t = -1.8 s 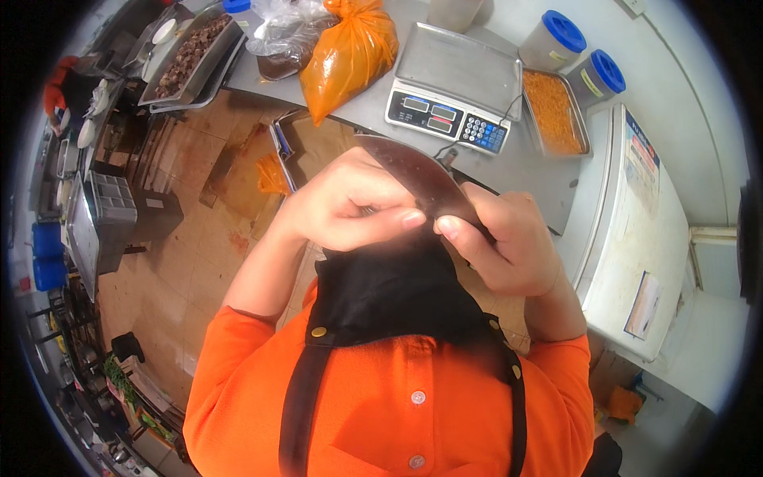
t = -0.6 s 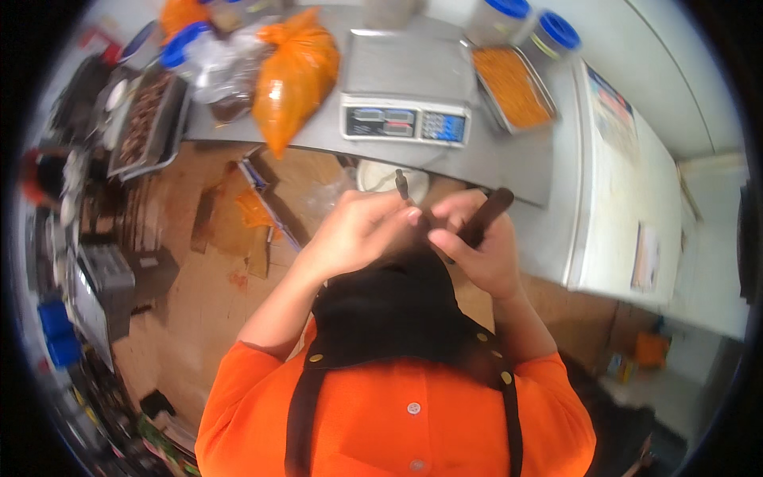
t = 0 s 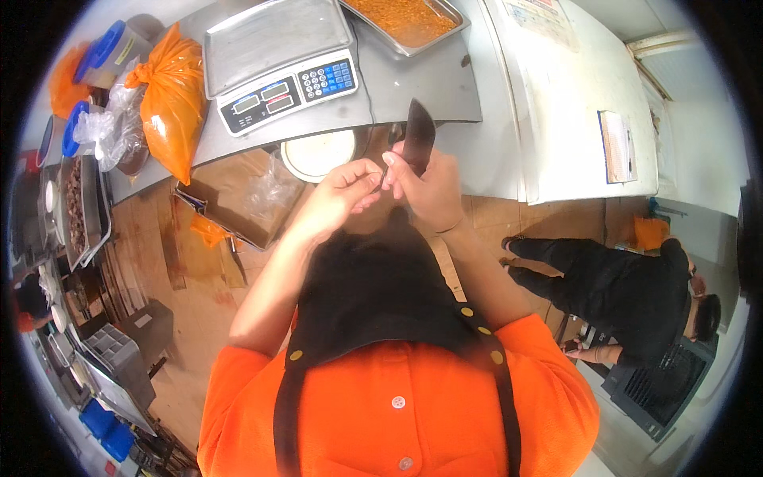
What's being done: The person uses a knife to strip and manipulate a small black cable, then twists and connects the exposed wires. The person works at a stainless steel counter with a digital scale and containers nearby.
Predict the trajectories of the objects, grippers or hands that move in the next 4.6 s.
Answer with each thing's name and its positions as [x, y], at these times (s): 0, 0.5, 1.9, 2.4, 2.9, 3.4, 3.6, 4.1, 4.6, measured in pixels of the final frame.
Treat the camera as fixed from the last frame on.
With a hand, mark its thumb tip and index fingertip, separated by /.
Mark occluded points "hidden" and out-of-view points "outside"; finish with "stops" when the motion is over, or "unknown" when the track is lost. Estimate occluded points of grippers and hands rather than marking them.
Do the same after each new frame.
steel kitchen knife: [418, 141] [434, 128] [416, 136] [408, 134] [407, 129] [403, 127] stops
black cable with barrel plug: [383, 182] [413, 138] [392, 120] stops
left hand: [379, 175]/[385, 187] [411, 149]/[412, 156] [396, 127]/[396, 137] stops
right hand: [389, 156]/[390, 159] [415, 133]/[412, 138] [429, 148]/[420, 127] [425, 147]/[408, 124] [422, 141]/[406, 120] [416, 138]/[402, 118] stops

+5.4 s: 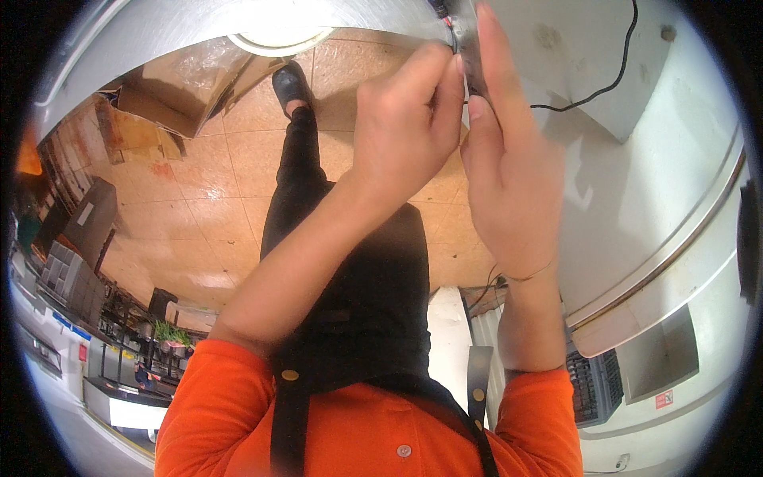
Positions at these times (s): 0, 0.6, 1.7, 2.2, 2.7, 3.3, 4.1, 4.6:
steel kitchen knife: [471, 57] [544, 67] [544, 93] [541, 91] [535, 51] hidden hidden hidden
black cable with barrel plug: [452, 31] [479, 66] [485, 91] [487, 97] [441, 85] hidden hidden hidden
left hand: [462, 66]/[446, 81] [471, 96]/[459, 111] [448, 113]/[456, 119] [466, 121]/[469, 136] [435, 153]/[453, 138] [603, 344]/[643, 358] unknown
right hand: [485, 108]/[488, 40] [496, 74]/[487, 62] [497, 90]/[484, 108] [502, 98]/[471, 114] [482, 122]/[456, 141] unknown

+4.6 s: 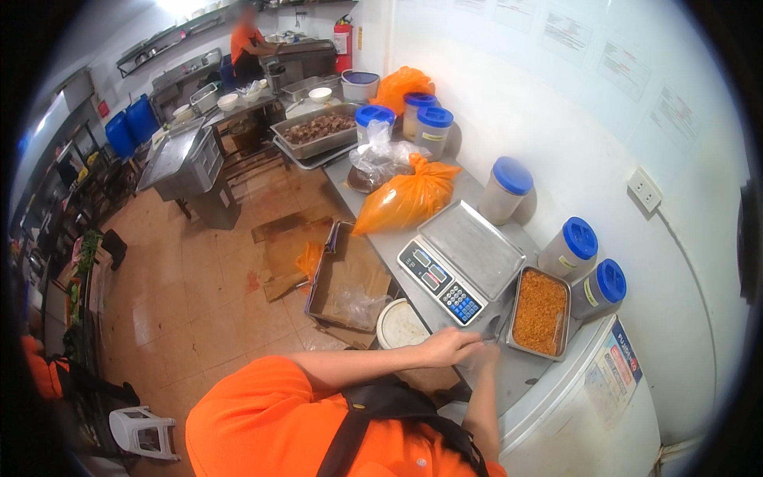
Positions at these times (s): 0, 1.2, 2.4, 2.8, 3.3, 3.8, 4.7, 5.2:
steel kitchen knife: [491, 332] [519, 309] [519, 309] [519, 309] [519, 309] [519, 309] [468, 352] [463, 339]
black cable with barrel plug: [486, 341] [504, 309] [503, 323] [509, 337] [508, 329] [446, 324] [438, 356] [447, 356]
left hand: [474, 345]/[469, 344] [503, 312]/[501, 310] [501, 324]/[497, 323] [509, 328]/[507, 327] [504, 328]/[501, 326] [453, 329]/[453, 329] [435, 364]/[432, 366] [441, 363]/[442, 368]
right hand: [476, 345]/[476, 345] [501, 321]/[500, 324] [506, 327]/[495, 328] [517, 331]/[503, 344] [517, 331]/[510, 346] [486, 339]/[481, 344] [448, 385]/[446, 390] [446, 354]/[443, 362]

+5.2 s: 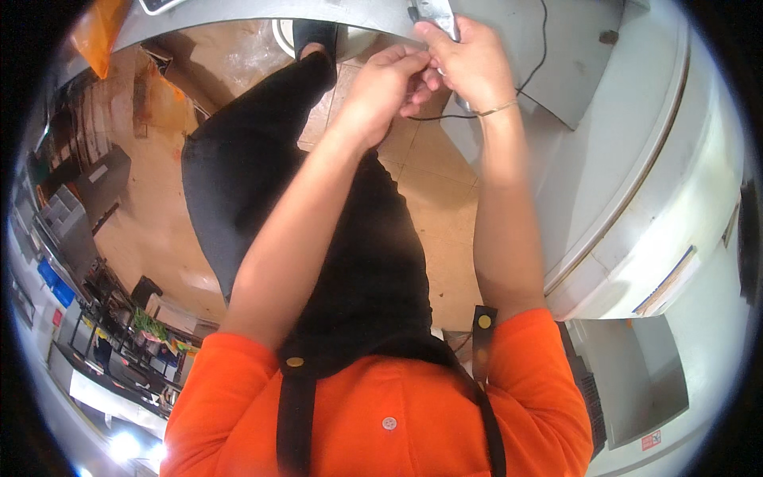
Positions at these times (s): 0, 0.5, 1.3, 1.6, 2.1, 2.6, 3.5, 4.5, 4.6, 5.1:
steel kitchen knife: [441, 21] outside [389, 44] [387, 46] [386, 45] [371, 39] stops
black cable with barrel plug: [422, 33] [400, 35] stops
left hand: [422, 56]/[430, 63] [422, 47]/[429, 63] [399, 40]/[397, 52] [395, 40]/[395, 49] [396, 41]/[396, 52] [396, 40]/[395, 51] [404, 45]/[406, 53] stops
right hand: [418, 30]/[424, 47] [438, 20]/[429, 16] [466, 133]/[438, 62] [469, 130]/[436, 59] [467, 124]/[437, 56] [460, 112]/[428, 58] [444, 127]/[425, 60] [434, 123]/[425, 51] [433, 119]/[423, 47] [430, 109]/[418, 41]

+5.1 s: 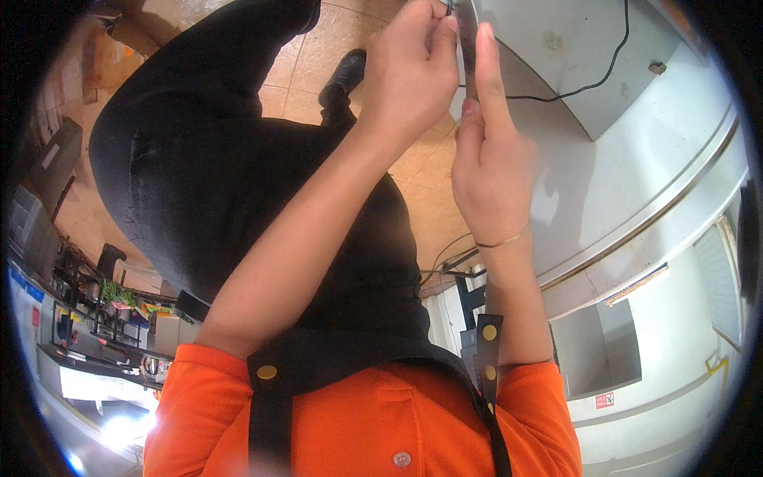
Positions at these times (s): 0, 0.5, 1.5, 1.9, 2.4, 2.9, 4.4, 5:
steel kitchen knife: [469, 50] [465, 46] [457, 43] [458, 39] outside hidden hidden hidden
black cable with barrel plug: [449, 8] [451, 10] [446, 10] [445, 8] outside hidden hidden hidden
left hand: [451, 21]/[448, 35] [454, 19]/[456, 32] [446, 16]/[439, 33] [446, 16]/[443, 35] [554, 25]/[548, 54] unknown
right hand: [473, 114]/[487, 32] [472, 103]/[489, 26] [463, 84]/[481, 11] [464, 82]/[490, 9] [583, 7]/outside unknown

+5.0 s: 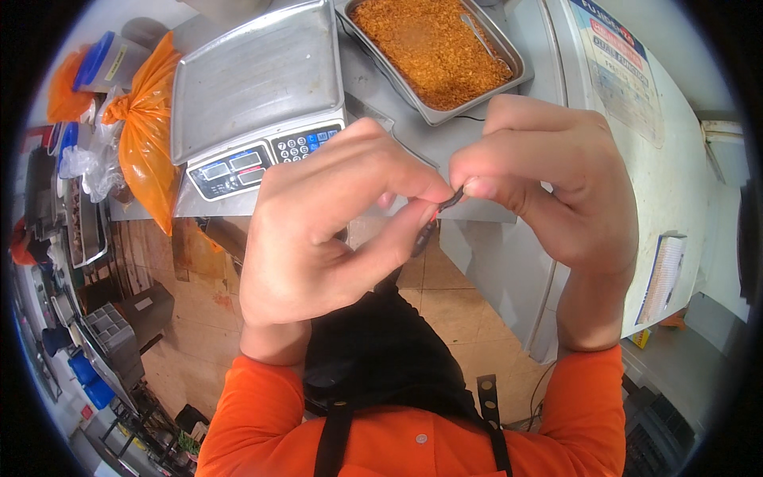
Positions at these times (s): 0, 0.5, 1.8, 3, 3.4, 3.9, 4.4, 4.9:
black cable with barrel plug: [448, 202] [431, 176] [403, 143] [415, 112] [417, 121] [444, 105] [416, 115] [396, 133]
left hand: [414, 211]/[430, 194] [396, 188]/[408, 170] [362, 172]/[370, 156] [423, 139]/[405, 127] [410, 128]/[389, 136] [429, 135]/[423, 134] [398, 134]/[403, 140] [386, 148]/[385, 129]
right hand: [467, 192]/[470, 175] [455, 160]/[451, 154] [481, 140]/[486, 102] [432, 126]/[437, 129] [425, 135]/[425, 129] [467, 117]/[447, 115] [435, 133]/[427, 144] [441, 118]/[429, 151]

